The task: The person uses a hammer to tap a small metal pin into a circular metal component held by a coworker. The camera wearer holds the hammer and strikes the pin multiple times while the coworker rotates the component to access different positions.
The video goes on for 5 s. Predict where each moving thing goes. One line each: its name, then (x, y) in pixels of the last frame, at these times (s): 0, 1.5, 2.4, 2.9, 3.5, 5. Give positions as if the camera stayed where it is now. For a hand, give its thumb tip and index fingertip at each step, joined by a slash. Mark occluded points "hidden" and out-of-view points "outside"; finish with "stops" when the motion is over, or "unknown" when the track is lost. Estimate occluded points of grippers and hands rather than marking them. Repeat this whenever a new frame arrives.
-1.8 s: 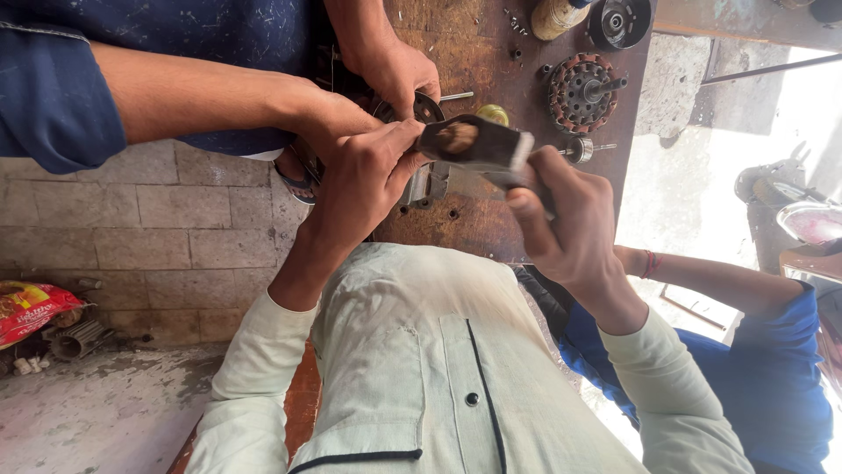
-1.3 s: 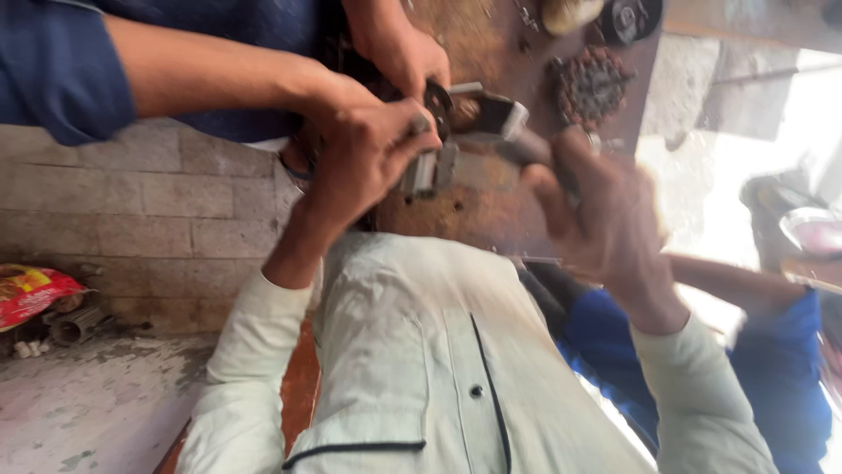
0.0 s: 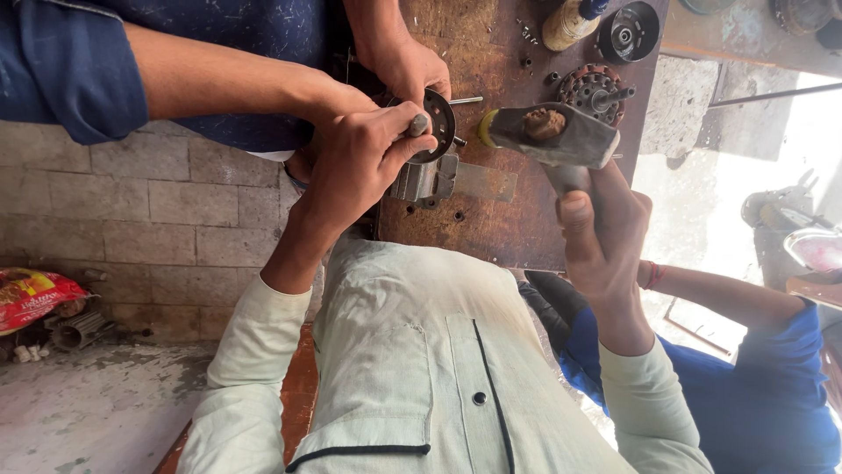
steel-headed hammer: (553, 140) (481, 148) (680, 95) (547, 118) (704, 205) (493, 123)
steel punch rod: (417, 126) (435, 135) (424, 113) (420, 122) (432, 134) (421, 134)
right hand: (579, 201)/(561, 157) (507, 203)/(510, 163) (656, 172)/(641, 135) (560, 179)/(554, 178) (499, 195)/(526, 178) (506, 163)/(513, 156)

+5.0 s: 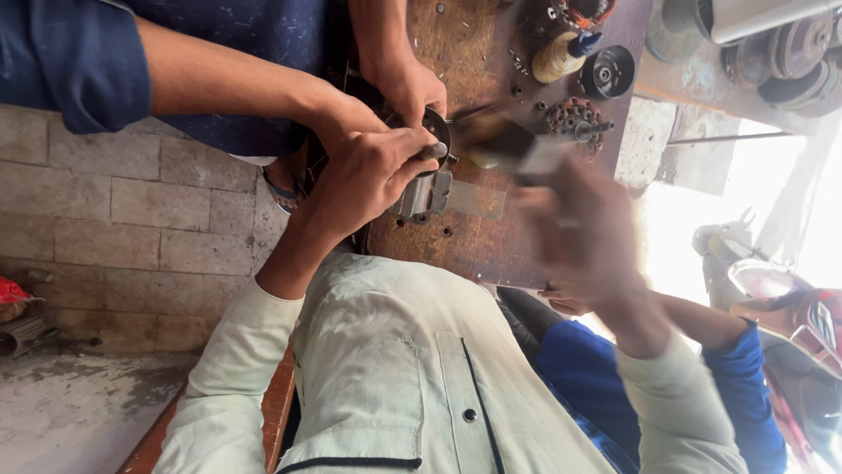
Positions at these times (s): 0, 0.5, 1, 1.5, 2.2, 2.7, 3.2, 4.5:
steel-headed hammer: (513, 149) (754, 247) (651, 156) (588, 208) (525, 215) (554, 215) (537, 221) (549, 196)
steel punch rod: (433, 151) (437, 154) (378, 146) (392, 189) (423, 192) (405, 149) (433, 148) (457, 162)
left hand: (436, 160)/(433, 140) (438, 163)/(436, 145) (406, 154)/(397, 138) (421, 193)/(406, 175) (448, 196)/(440, 177) (429, 151)/(421, 135) (445, 154)/(436, 144) (455, 174)/(453, 157)
right hand: (524, 188)/(529, 181) (615, 190)/(614, 166) (645, 214)/(617, 211) (587, 241)/(556, 253) (526, 244)/(516, 248) (555, 246)/(540, 246) (537, 253)/(525, 253) (564, 203)/(564, 198)

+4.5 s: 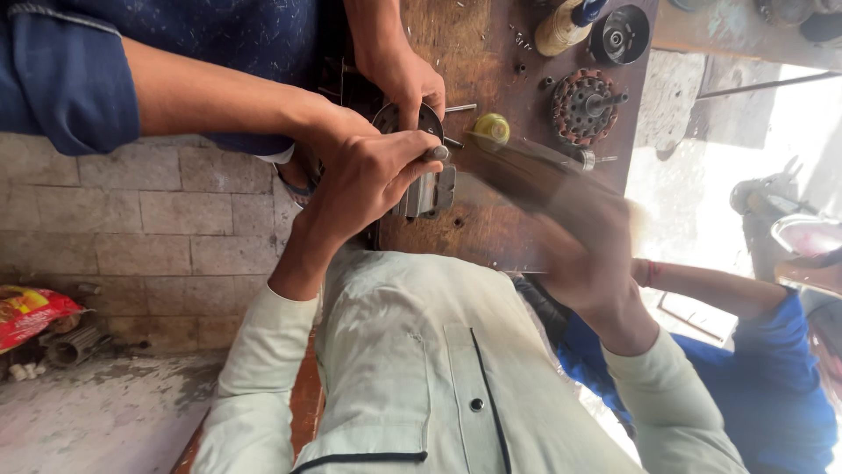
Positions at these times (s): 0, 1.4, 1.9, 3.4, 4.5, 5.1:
steel-headed hammer: (526, 178) (508, 150) (530, 159) (534, 128) (723, 85) (475, 157)
steel punch rod: (435, 154) (438, 152) (425, 147) (419, 162) (419, 142) (412, 155)
left hand: (435, 166)/(431, 149) (437, 163)/(433, 146) (434, 159)/(425, 149) (428, 159)/(423, 141) (420, 156)/(415, 139) (423, 163)/(419, 141)
right hand: (540, 183)/(544, 177) (520, 192)/(534, 185) (540, 201)/(536, 178) (539, 174)/(551, 165) (685, 186)/(706, 153) (497, 197)/(516, 190)

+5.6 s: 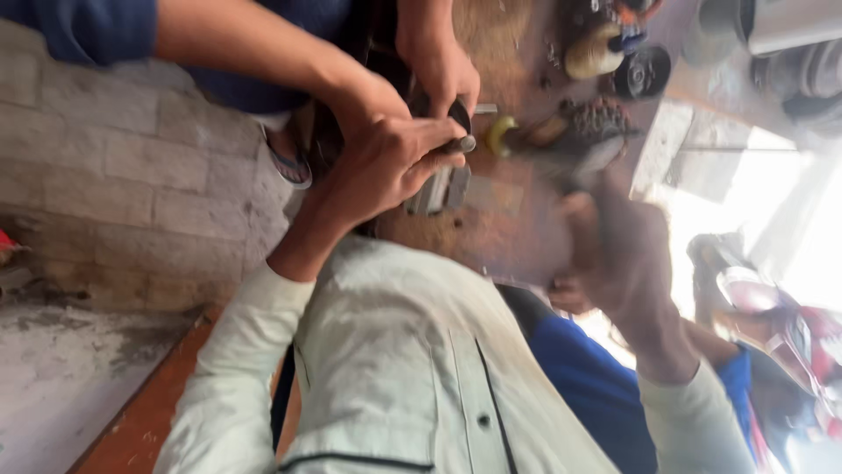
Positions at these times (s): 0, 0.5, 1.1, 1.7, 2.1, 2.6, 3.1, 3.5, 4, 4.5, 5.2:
steel-headed hammer: (566, 147) (560, 144) (617, 169) (508, 169) (527, 167) (537, 127) (602, 144) (725, 130) (770, 269) (760, 137) (641, 248)
steel punch rod: (460, 145) (459, 142) (449, 149) (447, 146) (457, 152) (459, 128) (449, 139) (453, 148) (457, 138) (446, 142) (439, 210)
left hand: (460, 155)/(460, 132) (459, 156)/(458, 137) (459, 154)/(457, 142) (456, 154)/(453, 134) (459, 159)/(458, 137) (457, 152)/(455, 128) (457, 151)/(453, 135) (456, 157)/(456, 136) (458, 151)/(457, 129) (456, 151)/(449, 139) (470, 215)/(466, 196)
right hand: (579, 213)/(585, 193) (577, 206)/(580, 198) (628, 213)/(608, 220) (529, 213)/(545, 215) (540, 197)/(555, 175) (564, 211)/(572, 180) (612, 203)/(589, 193) (568, 205)/(579, 200) (551, 208)/(563, 207) (738, 215)/(707, 212) (635, 282)/(617, 238)

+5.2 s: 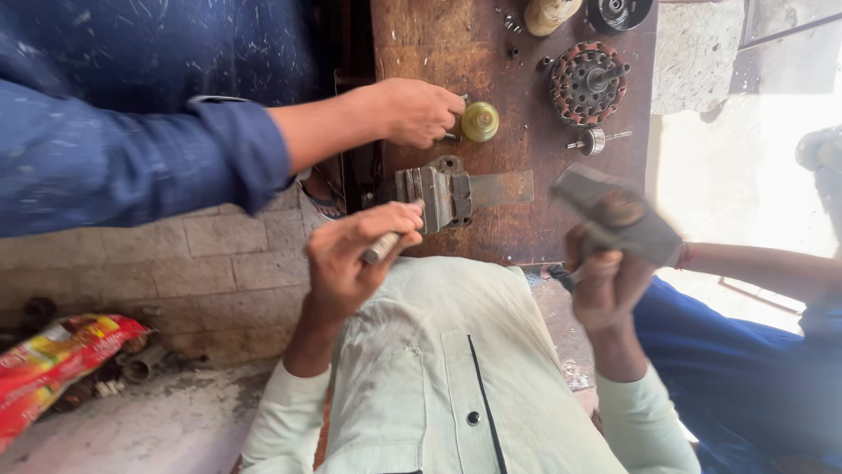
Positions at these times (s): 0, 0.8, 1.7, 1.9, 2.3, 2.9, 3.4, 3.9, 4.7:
steel-headed hammer: (616, 217) (507, 253) (488, 247) (478, 244) (500, 228) (475, 284) (466, 286) (463, 275) (463, 275)
steel punch rod: (388, 241) (420, 238) (436, 247) (434, 251) (458, 248) (441, 223) (429, 231) stops
left hand: (422, 235)/(408, 221) (443, 236)/(436, 223) (441, 236)/(450, 225) (440, 239)/(446, 229) (459, 244)/(463, 236) (455, 222)/(459, 217) (455, 217)/(445, 204) (455, 223)/(446, 210) (452, 227)/(443, 214)
right hand: (607, 259)/(597, 209) (478, 285)/(489, 253) (481, 267)/(484, 254) (477, 263)/(478, 249) (497, 253)/(487, 256) (488, 307)/(497, 266) (479, 305)/(473, 265) (472, 299)/(471, 263) (471, 299)/(467, 259)

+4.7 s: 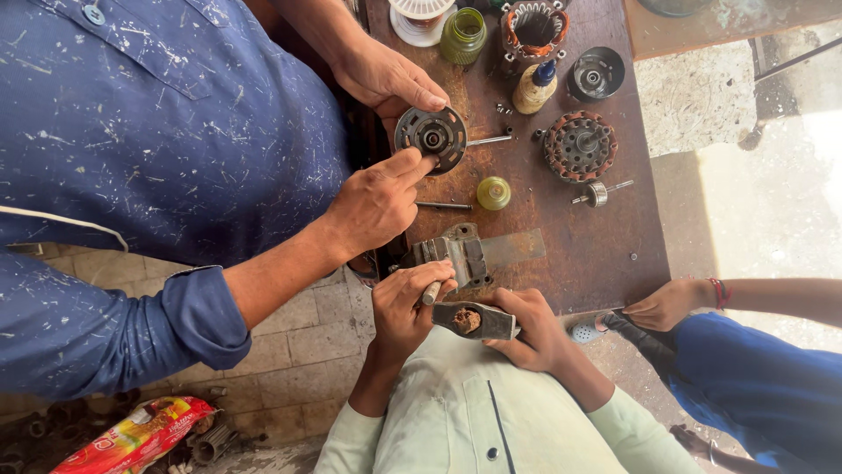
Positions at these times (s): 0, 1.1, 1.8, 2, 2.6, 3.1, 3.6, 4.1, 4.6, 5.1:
steel punch rod: (433, 290) (433, 291) (439, 291) (441, 291) (441, 291) (439, 292) (441, 292) (446, 297) (451, 297) (454, 299)
left hand: (455, 279)/(443, 270) (457, 282)/(445, 270) (458, 284)/(449, 274) (459, 286)/(452, 276) (457, 285)/(451, 276) (456, 285)/(449, 276) (459, 286)/(449, 276) (465, 291)/(456, 279) stops

